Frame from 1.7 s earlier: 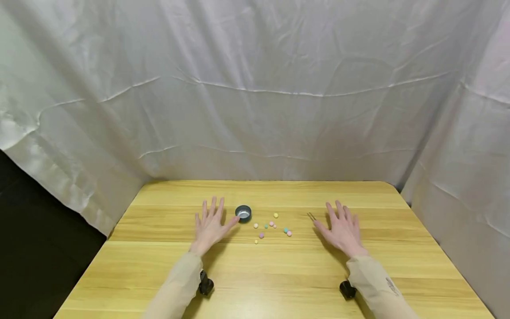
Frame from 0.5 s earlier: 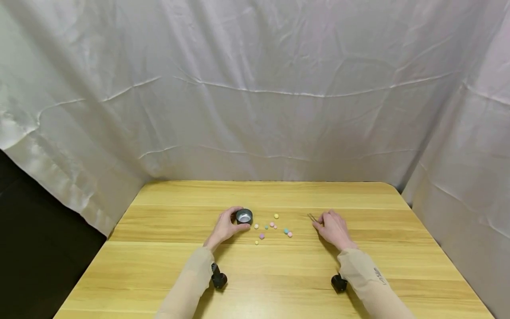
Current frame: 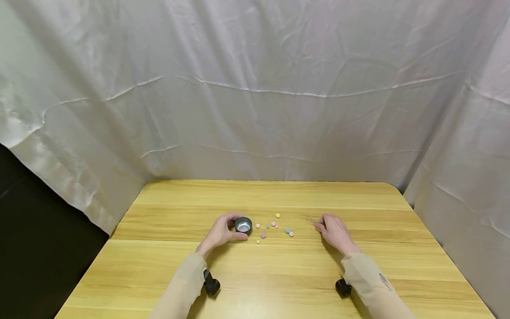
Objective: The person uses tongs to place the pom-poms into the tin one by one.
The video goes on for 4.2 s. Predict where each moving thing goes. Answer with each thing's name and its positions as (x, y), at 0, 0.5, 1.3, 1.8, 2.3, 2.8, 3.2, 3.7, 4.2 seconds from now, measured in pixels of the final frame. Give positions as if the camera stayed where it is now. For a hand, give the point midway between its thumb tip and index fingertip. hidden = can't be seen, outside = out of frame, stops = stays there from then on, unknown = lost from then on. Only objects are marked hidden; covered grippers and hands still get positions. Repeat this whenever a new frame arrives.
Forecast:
small gold tongs: (315, 222) (311, 228) (305, 233) (304, 232) (305, 232) (304, 233) (303, 234) (303, 233) (295, 228)
right hand: (319, 226) (312, 230) (307, 234) (306, 234) (307, 233) (307, 235) (306, 235) (306, 234) (299, 230)

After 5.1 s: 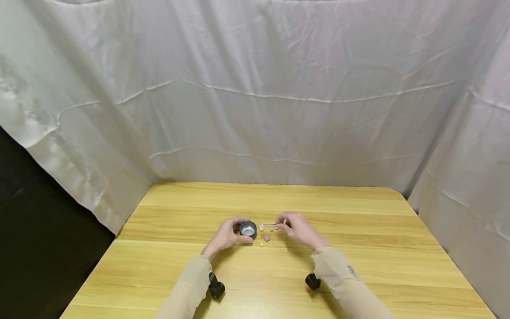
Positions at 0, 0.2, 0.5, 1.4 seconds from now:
large pink pom-pom: (262, 226) (259, 226) (255, 225) (250, 230)

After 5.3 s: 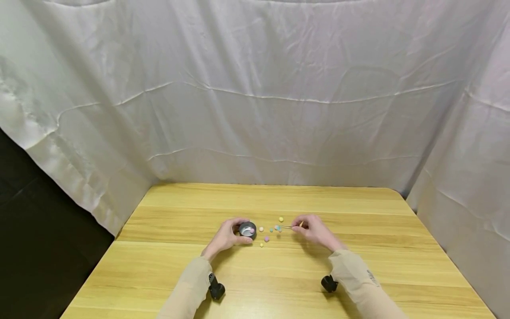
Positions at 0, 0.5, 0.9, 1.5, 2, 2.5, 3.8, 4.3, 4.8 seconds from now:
small gold tongs: (291, 227) (282, 226) (275, 225) (267, 225) (264, 225) (264, 225) (275, 238) stops
large teal pom-pom: (279, 228) (270, 226) (263, 226) (254, 226) (251, 226) (250, 228) (248, 233) stops
right hand: (294, 229) (283, 227) (277, 227) (269, 226) (266, 226) (266, 226) (276, 240) stops

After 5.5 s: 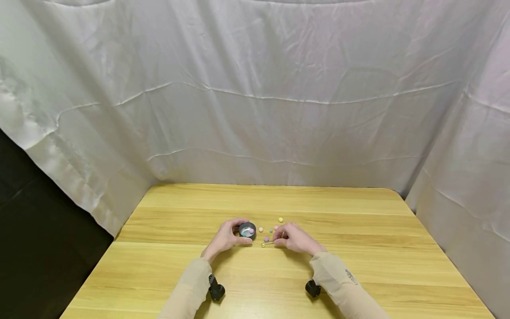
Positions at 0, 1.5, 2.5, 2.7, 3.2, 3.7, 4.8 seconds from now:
small gold tongs: (274, 242) (267, 229) (262, 228) (265, 226) (294, 226) (291, 228) (293, 232)
small yellow pom-pom: (263, 245) (255, 230) (249, 232) stops
right hand: (275, 243) (267, 231) (263, 230) (267, 229) (295, 229) (293, 231) (296, 234)

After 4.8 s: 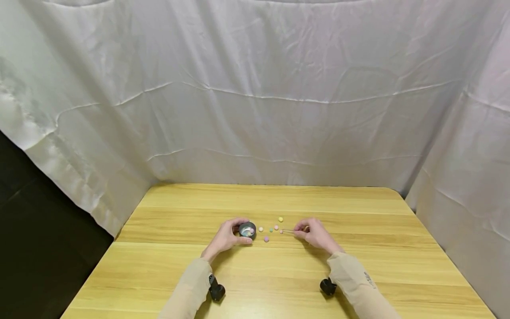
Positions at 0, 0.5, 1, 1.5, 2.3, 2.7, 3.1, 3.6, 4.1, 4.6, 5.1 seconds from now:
small gold tongs: (293, 231) (293, 231) (293, 230) (291, 228) (275, 226) (269, 226) (266, 225) (263, 224) (277, 222) (295, 220) (293, 219)
small pink pom-pom: (281, 231) (281, 232) (281, 231) (278, 229) (263, 226) (257, 226) (253, 226) (250, 229) stops
right hand: (296, 233) (296, 233) (296, 232) (294, 230) (277, 228) (271, 228) (268, 227) (265, 227) (280, 224) (297, 222) (294, 221)

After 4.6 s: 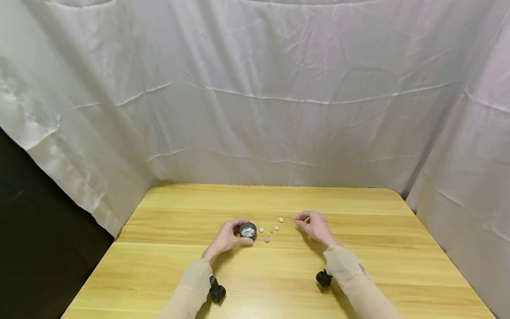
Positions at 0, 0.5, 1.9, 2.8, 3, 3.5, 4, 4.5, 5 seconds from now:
small gold tongs: (296, 221) (293, 219) (292, 220) (286, 220) (283, 221) (273, 224) (267, 225) (265, 224) (262, 225)
large yellow pom-pom: (281, 219) (281, 219) (280, 219) (273, 219) (270, 220) (261, 223) (255, 225) (252, 225) (250, 226)
right hand: (297, 222) (294, 221) (293, 222) (288, 222) (284, 223) (275, 226) (269, 226) (266, 227) (264, 227)

